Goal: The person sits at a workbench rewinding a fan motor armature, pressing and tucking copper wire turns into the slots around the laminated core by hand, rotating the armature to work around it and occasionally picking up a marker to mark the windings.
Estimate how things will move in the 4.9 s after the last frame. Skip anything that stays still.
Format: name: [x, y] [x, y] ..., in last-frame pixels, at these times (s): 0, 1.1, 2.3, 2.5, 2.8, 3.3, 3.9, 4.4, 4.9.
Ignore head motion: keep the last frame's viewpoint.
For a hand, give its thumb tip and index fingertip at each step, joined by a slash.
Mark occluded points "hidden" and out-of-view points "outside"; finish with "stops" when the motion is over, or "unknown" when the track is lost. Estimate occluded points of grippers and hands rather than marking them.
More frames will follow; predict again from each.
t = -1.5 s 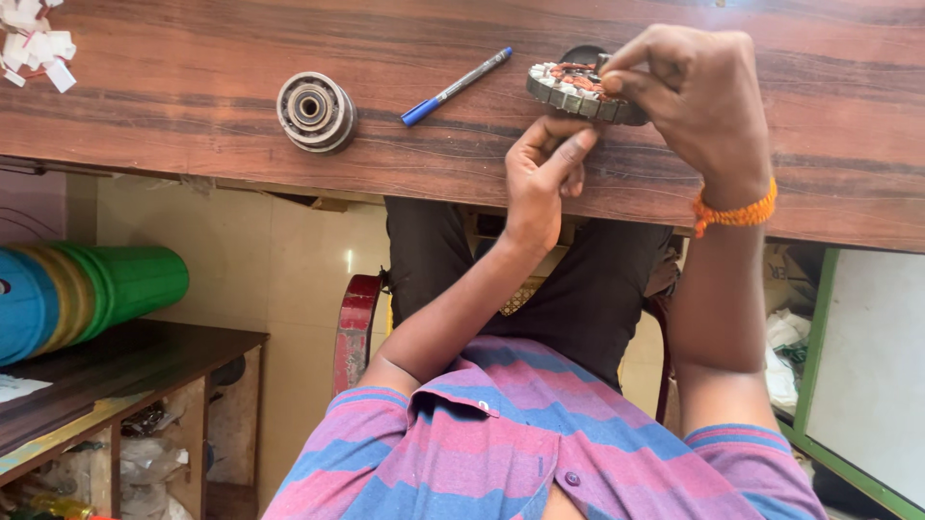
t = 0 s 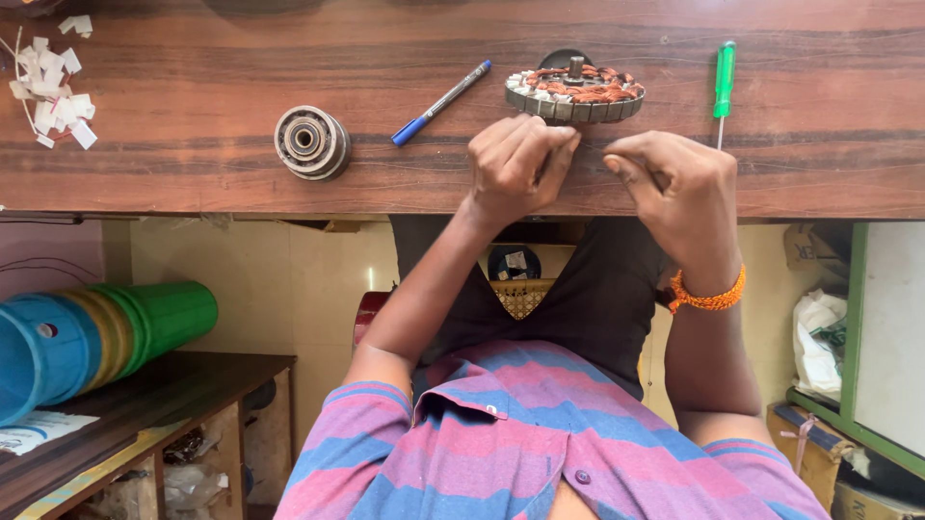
thin copper wire strand: [593, 146] hidden hidden hidden [626, 94] [582, 149] [599, 157] [609, 118] [620, 75]
left hand: [575, 133]/[565, 138] [595, 131]/[603, 55] [568, 124]/[554, 137] [582, 126]/[566, 130] [587, 133]/[574, 94] [583, 134]/[582, 98] [568, 137]/[547, 147] [561, 131]/[542, 141] [585, 136]/[553, 123]
right hand: [608, 155]/[615, 149] [626, 134]/[633, 136] [596, 62]/[601, 66] [619, 56]/[621, 56] [639, 84]/[645, 82] [595, 154]/[593, 157] [631, 171]/[641, 173] [586, 57]/[593, 59] [634, 69]/[639, 63]

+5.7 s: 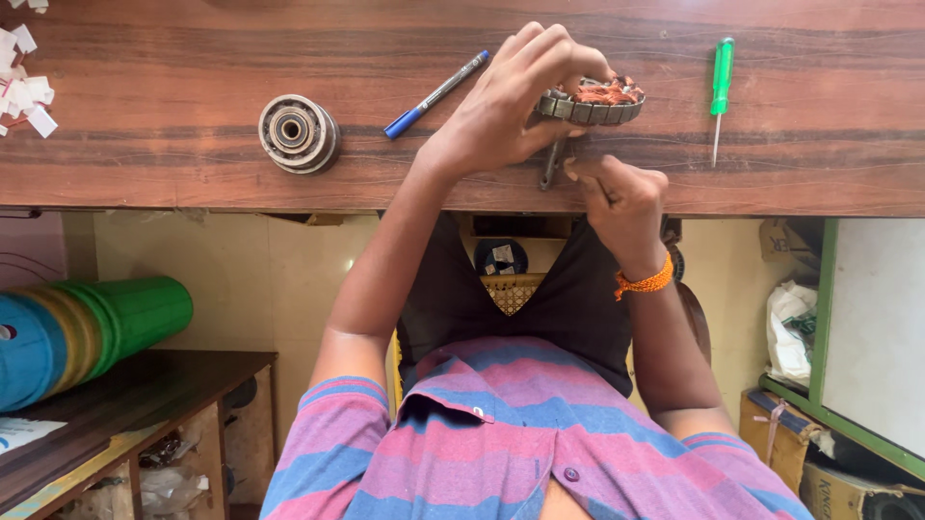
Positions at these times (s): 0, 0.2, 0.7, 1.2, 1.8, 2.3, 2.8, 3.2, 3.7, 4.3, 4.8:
fan motor armature with copper windings: [587, 98] [586, 91] [574, 92] [564, 91] [588, 100] [586, 93] [573, 98] [560, 97] [586, 98] [586, 96] [575, 90]
thin copper wire strand: [612, 113] [608, 124] [598, 149] hidden hidden hidden [590, 140] [592, 139] [594, 139] [596, 138] hidden
left hand: [577, 132]/[592, 82] [570, 148]/[593, 144] [576, 152]/[568, 142] [572, 130]/[567, 133] [598, 144]/[596, 34] [576, 155]/[597, 143] [568, 138]/[555, 145] [566, 130]/[551, 141] [580, 131]/[585, 84] [577, 132]/[591, 88] [573, 151]/[582, 143]
right hand: [583, 166]/[575, 164] [579, 178]/[573, 174] [617, 147]/[625, 144] [596, 62]/[594, 57] [634, 120]/[639, 118] [590, 167]/[583, 164] [615, 137]/[619, 139] [593, 64]/[594, 65] [622, 54]/[616, 50] [609, 140]/[613, 142] [581, 175]/[576, 173]

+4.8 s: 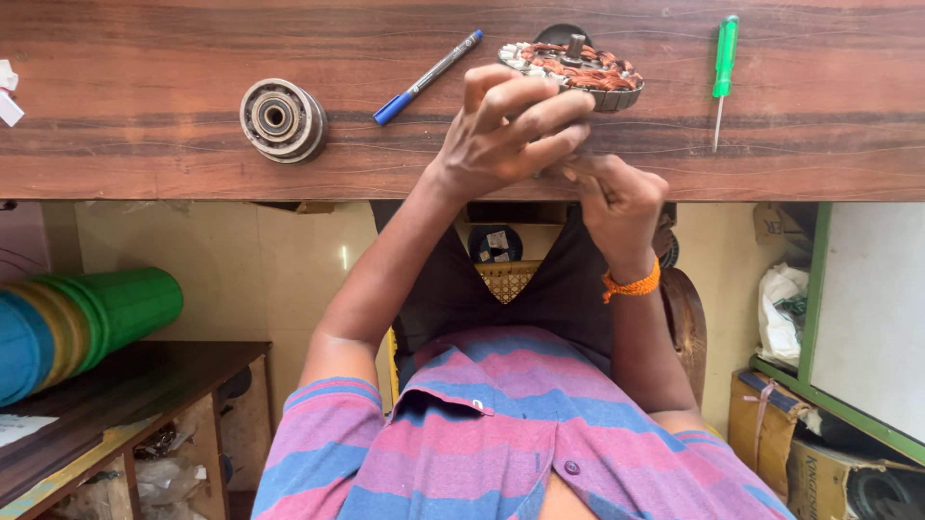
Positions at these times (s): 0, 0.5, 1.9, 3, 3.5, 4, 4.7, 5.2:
fan motor armature with copper windings: [575, 74] [570, 80] [578, 81] [565, 82] [557, 80] [588, 84] [585, 79] [586, 76]
left hand: [572, 138]/[582, 130] [560, 116]/[542, 121] [571, 119]/[598, 76] [570, 134]/[562, 124] [561, 116]/[556, 121] [589, 122]/[610, 30] [577, 120]/[609, 70] [572, 97]/[611, 55]
right hand: [580, 163]/[575, 160] [614, 106]/[617, 111] [588, 143]/[582, 142] [613, 105]/[623, 108] [588, 48]/[590, 44] [616, 36]/[617, 29] [596, 123]/[596, 114] [574, 138]/[570, 133]

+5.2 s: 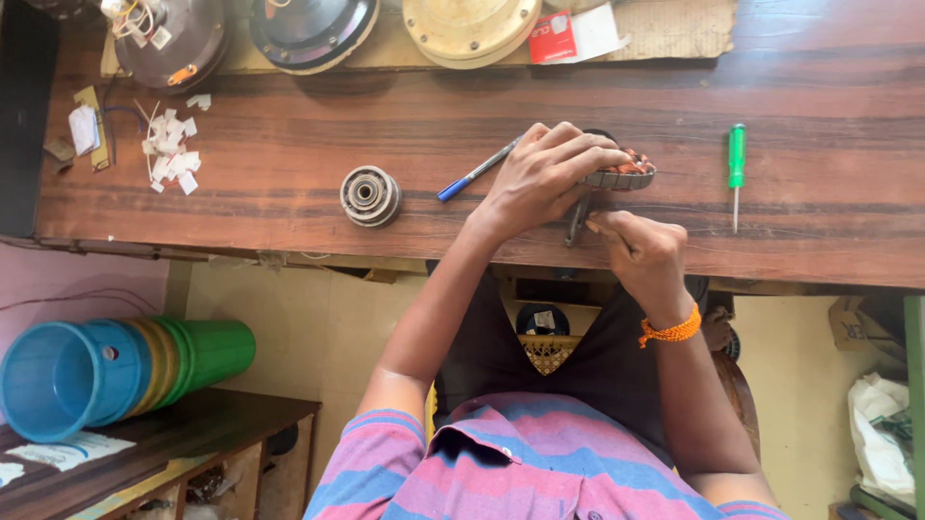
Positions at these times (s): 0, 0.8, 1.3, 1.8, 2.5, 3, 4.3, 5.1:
fan motor armature with copper windings: [607, 169] [600, 152] [596, 153] [592, 152] [613, 160] [606, 153] [614, 161] [597, 154]
left hand: [597, 185]/[626, 152] [591, 205]/[607, 197] [605, 196]/[590, 197] [600, 177]/[584, 188] [612, 186]/[630, 145] [601, 203]/[611, 194] [613, 186]/[615, 140] [604, 193]/[593, 197]
right hand: [600, 219]/[597, 215] [609, 225]/[612, 219] [630, 171]/[631, 169] [620, 119]/[617, 120] [629, 189]/[634, 190] [633, 218]/[632, 215] [647, 166]/[654, 160] [647, 207]/[649, 201]

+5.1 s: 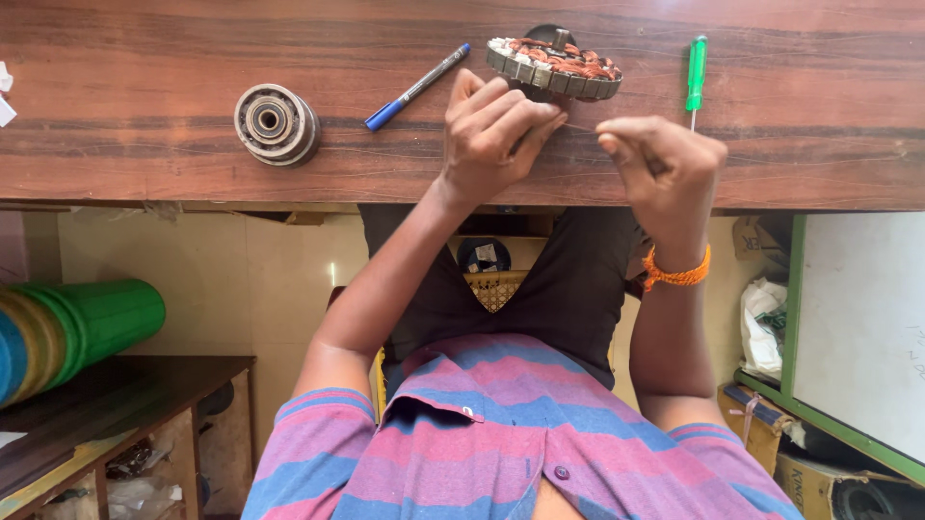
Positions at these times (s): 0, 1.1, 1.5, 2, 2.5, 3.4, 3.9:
fan motor armature with copper windings: [554, 68] [573, 77] [575, 79] [558, 67] [541, 68] [578, 70] [580, 67]
left hand: [560, 116]/[548, 120] [579, 112]/outside [569, 114]/[596, 67] [552, 122]/[560, 113] [548, 97]/[528, 106] [583, 95]/[597, 33] [571, 95]/[605, 52]
right hand: [605, 131]/[607, 125] [620, 74]/[628, 69] [592, 114]/[586, 108] [601, 131]/[606, 132] [573, 50]/[578, 51] [604, 84]/[611, 86] [582, 126]/[577, 126]

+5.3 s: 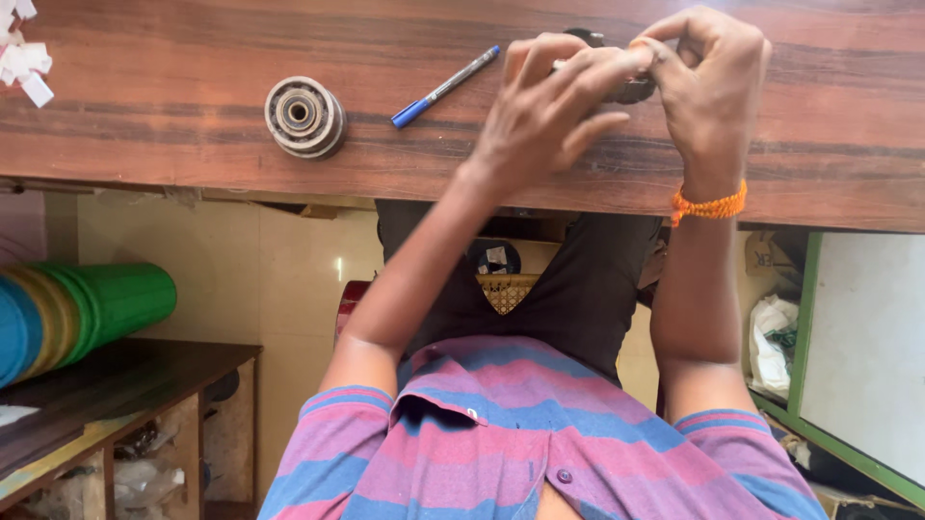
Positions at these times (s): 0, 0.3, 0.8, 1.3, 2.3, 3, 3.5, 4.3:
fan motor armature with copper windings: [604, 79] [603, 75] [594, 71] [585, 72] [601, 81] [583, 72] [571, 71] [610, 80]
left hand: [610, 116]/[621, 58] [608, 116]/[625, 5] [589, 133]/[606, 121] [579, 111]/[567, 117] [597, 111]/[616, 60] [581, 109]/[571, 116] [572, 108]/[563, 122] [607, 114]/[624, 78]
right hand: [648, 41]/[645, 43] [636, 94]/[645, 96] [598, 149]/[603, 149] [615, 99]/[623, 103] [628, 103]/[635, 106] [631, 135]/[633, 131] [603, 40]/[603, 35] [617, 124]/[622, 128]

